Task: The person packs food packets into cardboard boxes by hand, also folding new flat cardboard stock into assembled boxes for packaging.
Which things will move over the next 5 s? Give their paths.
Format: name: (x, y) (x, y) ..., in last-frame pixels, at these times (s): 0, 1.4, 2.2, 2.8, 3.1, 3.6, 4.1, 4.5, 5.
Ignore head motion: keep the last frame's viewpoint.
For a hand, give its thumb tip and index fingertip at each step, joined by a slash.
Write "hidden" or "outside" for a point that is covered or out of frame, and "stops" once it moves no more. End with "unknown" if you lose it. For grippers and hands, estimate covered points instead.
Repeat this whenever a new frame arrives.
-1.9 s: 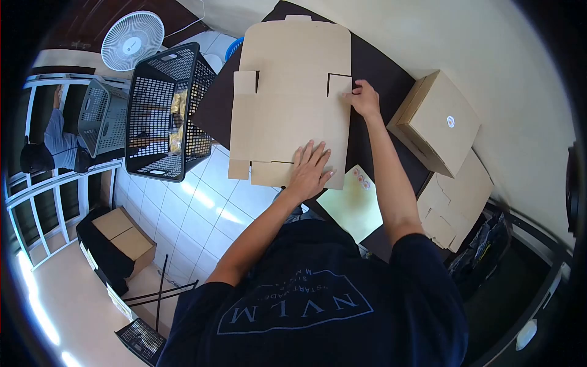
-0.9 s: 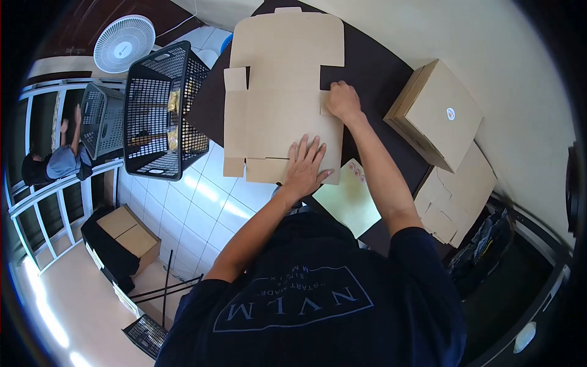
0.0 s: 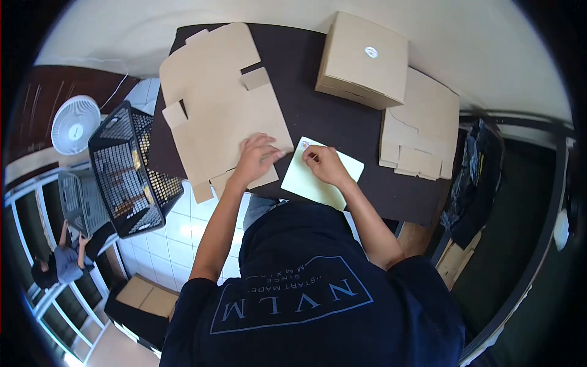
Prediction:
brown cardboard folding box: (225, 121) (222, 117) (219, 117) (231, 137) (232, 141) (230, 154) (233, 146) stops
left hand: (281, 159)/(277, 153) (229, 124)/(225, 122) (174, 87)/(175, 88) (181, 91)/(181, 87) (172, 119)/(185, 116) (230, 144)/(235, 122) (271, 137)/(271, 113) (225, 117)/(226, 99) (256, 129)/(256, 108)
right hand: (307, 159)/(305, 158) (290, 125)/(292, 125) (263, 84)/(276, 79) (302, 110)/(301, 109) (278, 134)/(287, 126) (277, 164)/(288, 156) (274, 152)/(289, 157) stops

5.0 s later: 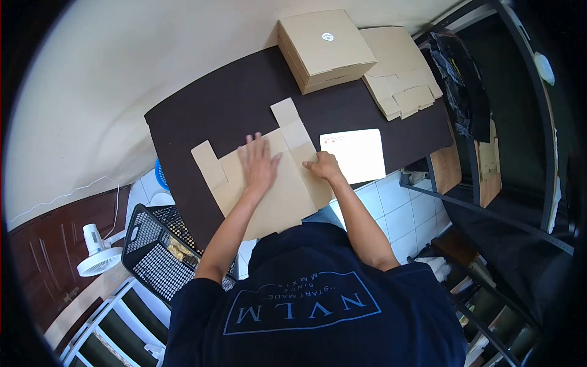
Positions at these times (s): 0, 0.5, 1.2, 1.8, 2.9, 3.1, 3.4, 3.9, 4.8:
brown cardboard folding box: (271, 181) (262, 168) (260, 166) (253, 170) (240, 160) (244, 157) (241, 161) (242, 157) (243, 152)
left hand: (278, 155)/(266, 138) (270, 136)/(260, 117) (226, 148)/(213, 136) (282, 186)/(274, 155) (178, 104)/(166, 89) (220, 150)/(214, 141) (243, 200)/(235, 185) (264, 226)/(262, 211) (246, 204)/(226, 182)
right hand: (302, 164)/(316, 161) (292, 127)/(302, 113) (288, 137)/(294, 115) (289, 129)/(292, 111) (295, 219)/(280, 199) (293, 219)/(281, 205) (280, 188)/(282, 186) (283, 191)/(285, 182) (293, 190)/(291, 154)

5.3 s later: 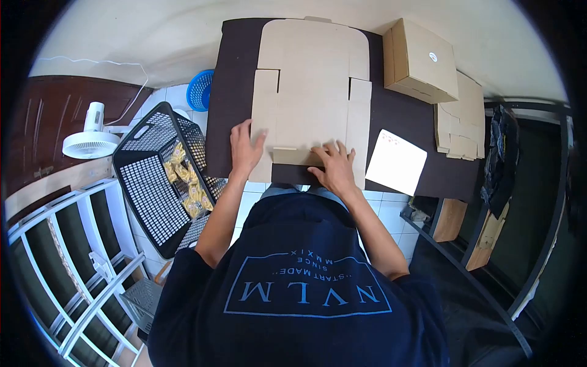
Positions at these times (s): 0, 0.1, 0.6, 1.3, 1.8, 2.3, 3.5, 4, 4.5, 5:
left hand: (267, 135)/(251, 119) (259, 143)/(243, 130) (248, 174)/(255, 156) (279, 161)/(273, 146) (286, 166)/(279, 148) (293, 179)/(289, 152) (285, 185)/(287, 157) (286, 172)/(286, 150) (280, 182)/(285, 150) (279, 193)/(286, 166)
right hand: (316, 168)/(317, 148) (317, 174)/(319, 158) (366, 192)/(360, 170) (365, 185)/(362, 179) (329, 180)/(328, 159) (360, 180)/(359, 170) (339, 187)/(347, 164) (339, 183)/(347, 158) (349, 183)/(347, 171) (343, 176)/(343, 172)

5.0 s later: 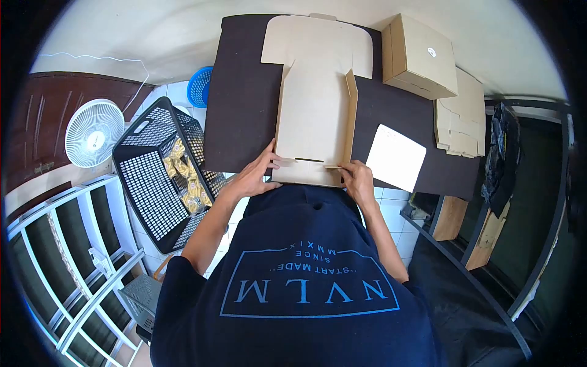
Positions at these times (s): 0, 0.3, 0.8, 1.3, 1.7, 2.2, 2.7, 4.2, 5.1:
brown cardboard folding box: (316, 103) (315, 102) (317, 100) (317, 97) (316, 96) (320, 93) (322, 93) (321, 87) (324, 99)
left hand: (276, 187)/(283, 159) (280, 184)/(285, 168) (282, 166)/(279, 160) (287, 141)/(282, 129) (292, 148)/(287, 131) (299, 163)/(297, 156) (301, 167)/(298, 158) (276, 56)/(274, 59) (267, 84)/(266, 90)
right hand: (341, 171)/(340, 166) (341, 170)/(340, 166) (347, 152)/(345, 156) (337, 163)/(354, 135) (332, 165)/(328, 153) (323, 159)/(319, 155) (324, 159)/(323, 154) (363, 63)/(361, 66) (365, 63)/(359, 63)

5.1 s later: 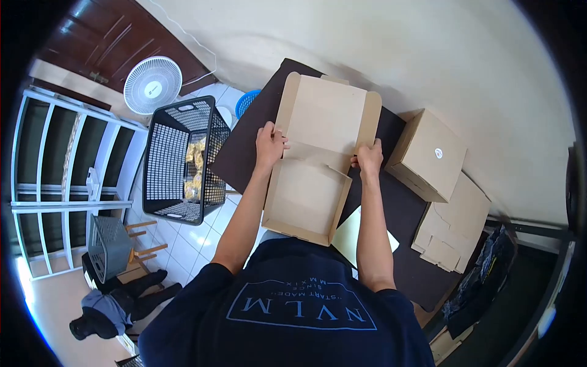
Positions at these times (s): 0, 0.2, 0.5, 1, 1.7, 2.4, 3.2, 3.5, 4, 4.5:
brown cardboard folding box: (316, 161) (313, 166) (311, 172) (308, 197) (319, 173) (339, 90) (340, 85) (332, 98) (339, 87) (343, 91)
left hand: (279, 129)/(276, 133) (275, 139)/(274, 139) (270, 151)/(266, 141) (278, 186)/(275, 166) (288, 146)/(288, 145) (311, 61)/(300, 56) (272, 162)/(268, 154) (258, 178)/(255, 170) (231, 192)/(232, 187) (211, 182)/(213, 178)
right hand: (365, 144)/(362, 142) (360, 147)/(356, 148) (355, 163)/(356, 164) (331, 199)/(346, 171) (339, 165)/(362, 142) (360, 88)/(379, 90) (370, 80)/(386, 83) (373, 97)/(389, 96) (375, 76)/(383, 92) (386, 75)/(408, 80)

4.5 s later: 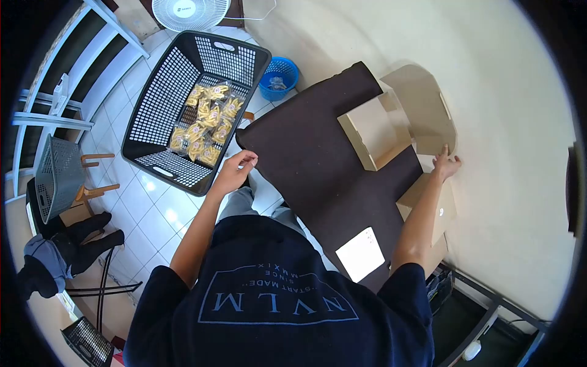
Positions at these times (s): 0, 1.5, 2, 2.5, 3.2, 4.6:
brown cardboard folding box: (396, 124) (381, 123) stops
clear packet of yellow snack sticks: (195, 147) (195, 147) (197, 140) (189, 126) (307, 156) (316, 235)
left hand: (255, 162)/(256, 157) (175, 137)/(173, 136) (198, 131)/(188, 125) (190, 124)/(186, 121) (296, 153)/(300, 150) (335, 204)/(326, 211)
right hand: (445, 144)/(454, 155) (411, 147)/(427, 156) (335, 232)/(343, 229) (300, 177)/(304, 178) (308, 162)/(310, 145) (339, 217)/(339, 217)

